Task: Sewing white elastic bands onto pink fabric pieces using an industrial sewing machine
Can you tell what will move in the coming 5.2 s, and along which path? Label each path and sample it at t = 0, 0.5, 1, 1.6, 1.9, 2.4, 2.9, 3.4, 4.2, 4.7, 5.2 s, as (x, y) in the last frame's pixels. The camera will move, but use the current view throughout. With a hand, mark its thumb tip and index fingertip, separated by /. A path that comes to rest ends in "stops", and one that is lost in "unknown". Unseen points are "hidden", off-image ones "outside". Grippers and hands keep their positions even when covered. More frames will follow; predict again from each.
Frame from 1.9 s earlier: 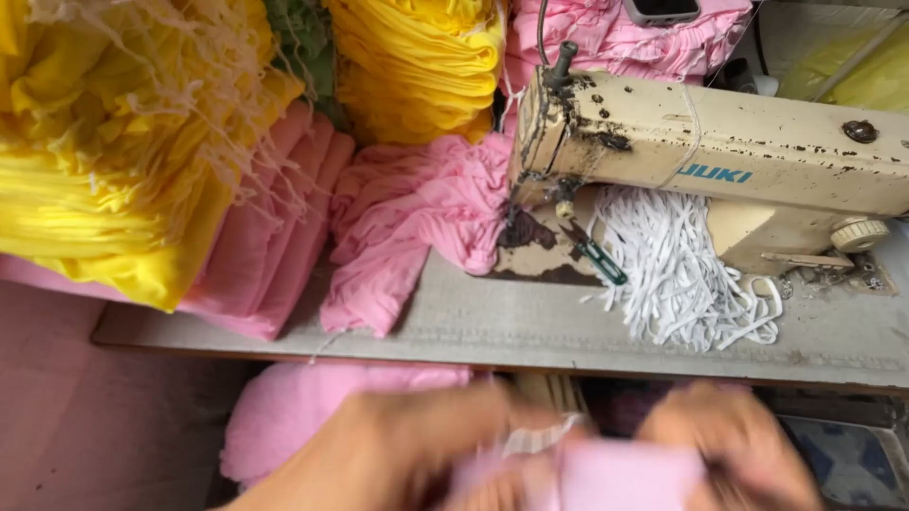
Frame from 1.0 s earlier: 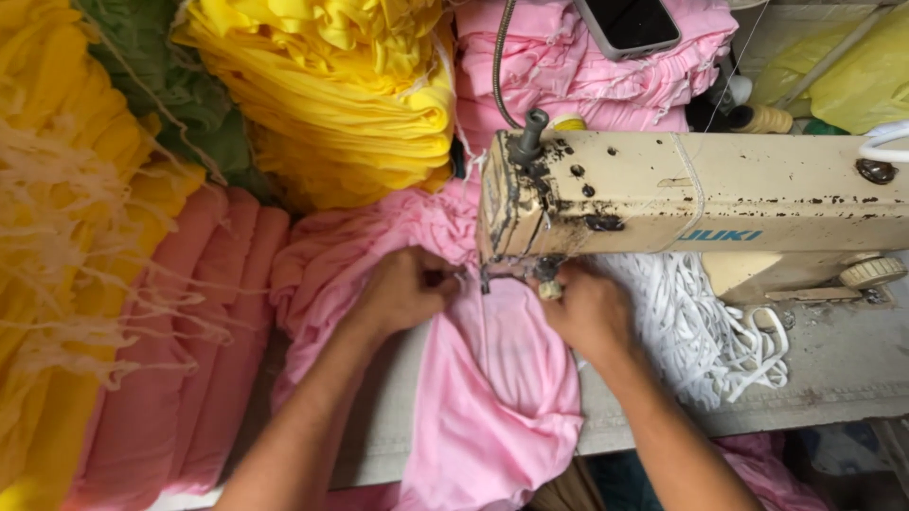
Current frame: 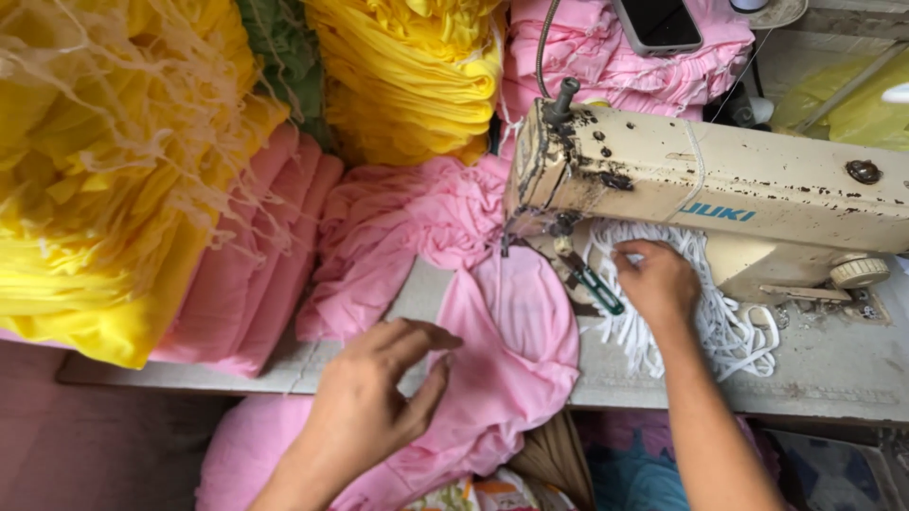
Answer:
pink fabric piece: (497, 362) (497, 362) (497, 362) (497, 362) (497, 362) (497, 362) (497, 362) (507, 368) (504, 356) (514, 353) (505, 350)
white elastic band: hidden (515, 334) (453, 323) (488, 380) (486, 393) (506, 374) (512, 345) (512, 339) (510, 305) (529, 285) (525, 285)
left hand: (444, 359)/(453, 348) (510, 327)/(517, 282) (347, 326)/(348, 313) (399, 315)/(411, 312) (480, 353)/(497, 322) (492, 316)/(504, 294) (496, 271)/(499, 268) (496, 279)/(491, 257) (485, 265)/(495, 263) (506, 277)/(514, 269) (489, 242)/(492, 241)
right hand: (616, 259)/(617, 254) (532, 341)/(521, 341) (584, 341)/(581, 332) (593, 324)/(589, 319) (485, 363)/(486, 356) (503, 316)/(499, 303) (517, 281)/(514, 276) (514, 277)/(509, 264) (526, 263)/(515, 256) (579, 276)/(581, 263) (754, 285)/(769, 292)

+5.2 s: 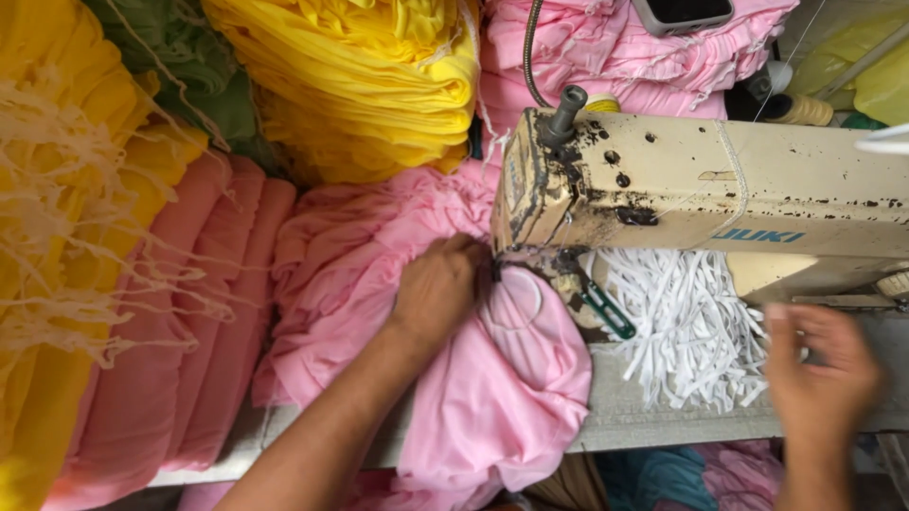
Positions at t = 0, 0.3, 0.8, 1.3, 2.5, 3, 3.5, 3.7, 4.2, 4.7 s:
pink fabric piece: (504, 383) (506, 385) (485, 387) (480, 395) (486, 387) (517, 392) stops
white elastic band: (523, 315) (524, 314) (491, 317) (491, 317) (491, 317) (505, 296) (518, 275) (460, 275) stops
green thread snips: (605, 309) (595, 303) (540, 313) (504, 293) (557, 317) (638, 365) (638, 365) (638, 365) (632, 355) (634, 320)
left hand: (478, 269)/(481, 266) (476, 263)/(488, 252) (456, 264)/(470, 246) (458, 266)/(471, 248) (466, 265)/(472, 248) (547, 312)/(515, 256) (538, 316)/(513, 264) (539, 315)/(515, 261) (525, 321)/(517, 271) (522, 321)/(515, 270)
right hand: (788, 301)/(807, 308) (582, 305)/(582, 279) (544, 309)/(546, 292) (496, 311)/(516, 304) (549, 327)/(560, 321) (810, 297)/(824, 297) (810, 321)/(804, 304) (796, 314)/(777, 306) (619, 354)/(627, 331) (658, 324)/(655, 304)

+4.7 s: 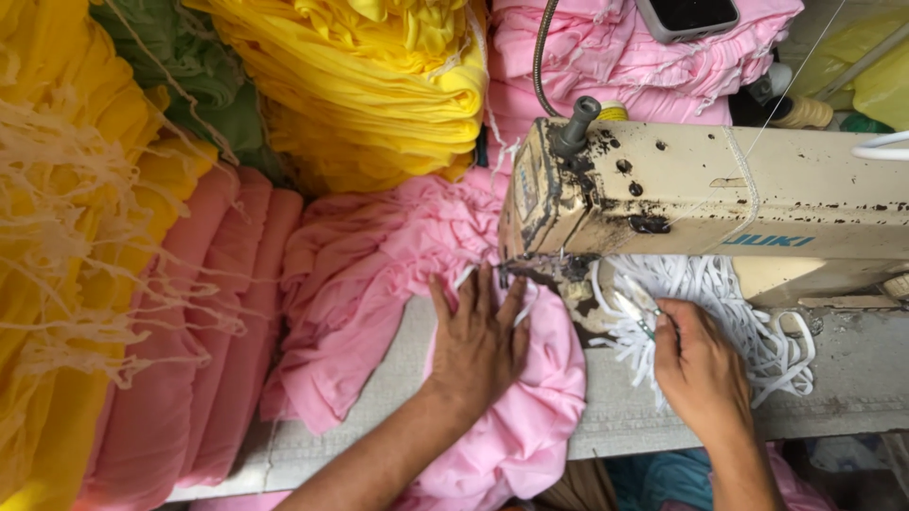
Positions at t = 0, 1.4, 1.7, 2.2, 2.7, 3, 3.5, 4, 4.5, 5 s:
pink fabric piece: (528, 397) (484, 393) (484, 393) (484, 393) (484, 393) (484, 393) (468, 389) (382, 379) (418, 410) (408, 411)
white elastic band: (466, 275) (490, 308) (490, 308) (490, 308) (490, 308) (490, 308) (490, 335) (491, 364) (514, 374) (508, 387)
bunch of gathered pink fabric pieces: (376, 267) (427, 248) (418, 289) outside outside outside stops
left hand: (530, 324)/(522, 273) (413, 291)/(428, 208) (400, 310)/(397, 282) outside outside outside (417, 492)/(438, 483) (502, 317)/(495, 294) outside outside/(500, 497)
right hand: (666, 325)/(663, 305) (606, 330)/(632, 260) (556, 433)/(559, 377) (722, 479)/(688, 423) outside/(870, 486) (733, 471)/(720, 467) (536, 424)/(535, 407) (495, 496)/(494, 481) (525, 456)/(528, 389) (524, 482)/(523, 410)

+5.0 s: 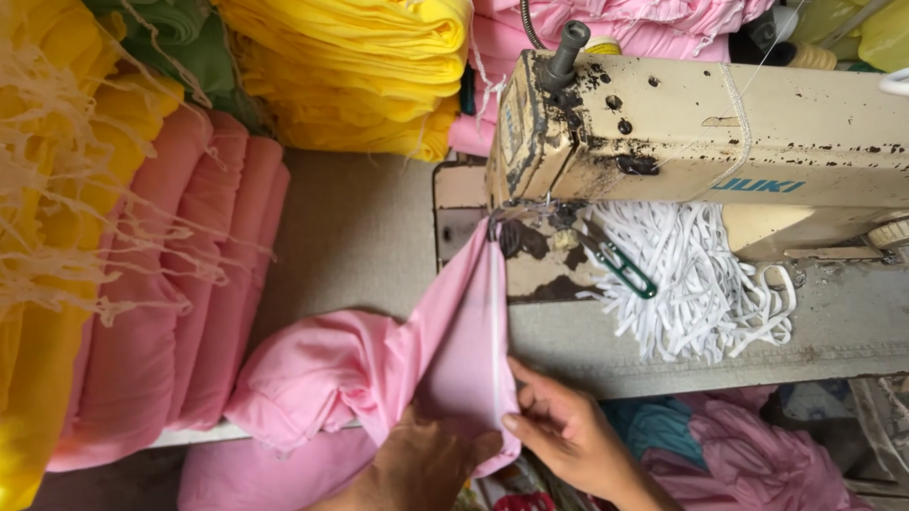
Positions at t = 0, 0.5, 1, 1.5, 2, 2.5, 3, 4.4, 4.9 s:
pink fabric piece: (398, 362) (365, 337) (367, 315) (363, 314) (365, 296) (366, 266) (410, 244) (379, 322) (371, 279)
white elastic band: (496, 341) (459, 260) (475, 411) (476, 394) (476, 377) (473, 309) (462, 250) (482, 394) (475, 297)
left hand: (461, 458)/(487, 440) (500, 330)/(437, 360) (456, 320)/(497, 285) (490, 292)/(482, 281) (479, 316)/(500, 290) (468, 269)/(480, 254) (437, 303)/(438, 276) (479, 349)/(511, 325) (461, 269)/(478, 257)
right hand: (508, 423)/(509, 358) (493, 428)/(480, 421) (502, 422)/(490, 421) (515, 369)/(498, 365) (504, 382)/(491, 379) (506, 305)/(494, 308) (484, 327)/(475, 286) (511, 405)/(497, 404) (494, 296)/(486, 297)

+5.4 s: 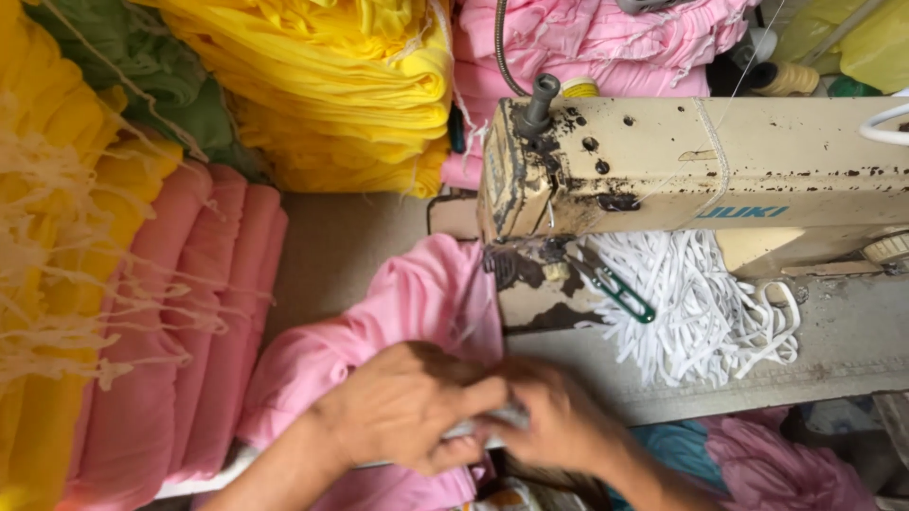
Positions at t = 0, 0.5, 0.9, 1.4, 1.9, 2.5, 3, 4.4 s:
pink fabric piece: (384, 334) (404, 362) (402, 376) (379, 343) (387, 293) (409, 373) (393, 361) (396, 349)
white elastic band: (487, 343) (500, 362) (494, 380) (485, 402) (495, 390) (506, 376) hidden hidden
left hand: (481, 418)/(481, 404) (501, 453)/(452, 461) (497, 477)/(522, 440) (475, 366)/(504, 340) (439, 323)/(448, 319) (534, 494)/(533, 445) (524, 444)/(490, 447) (510, 397)/(467, 422)
right hand: (490, 405)/(487, 389) (533, 409)/(527, 437) (524, 440)/(495, 427) (509, 414)/(496, 408) (491, 317)/(477, 305) (532, 408)/(538, 437) (518, 455)/(521, 451) (506, 475)/(499, 467)

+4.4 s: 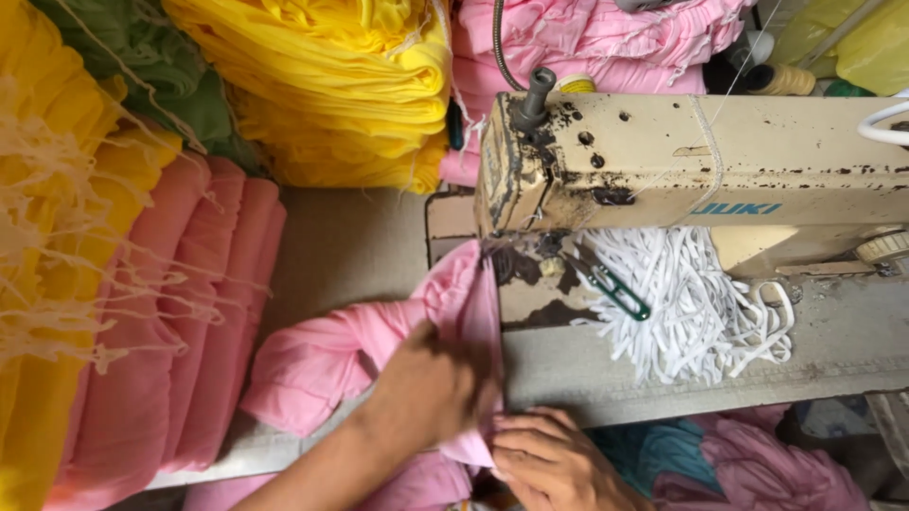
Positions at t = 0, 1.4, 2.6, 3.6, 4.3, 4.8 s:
pink fabric piece: (391, 341) (369, 283) (369, 248) stops
pink fabric piece: hidden hidden (423, 495) (493, 450) (487, 369) (481, 416)
left hand: (504, 389)/(461, 414) (459, 297)/(480, 280) (426, 497)/(431, 500) (484, 352)/(494, 335) (462, 241)/(470, 231) (473, 374)/(485, 344)
right hand: (499, 466)/(492, 458) (485, 348)/(477, 343) outside/(453, 457) (541, 337)/(548, 341) (581, 235)/(596, 236) (581, 272)/(575, 258)

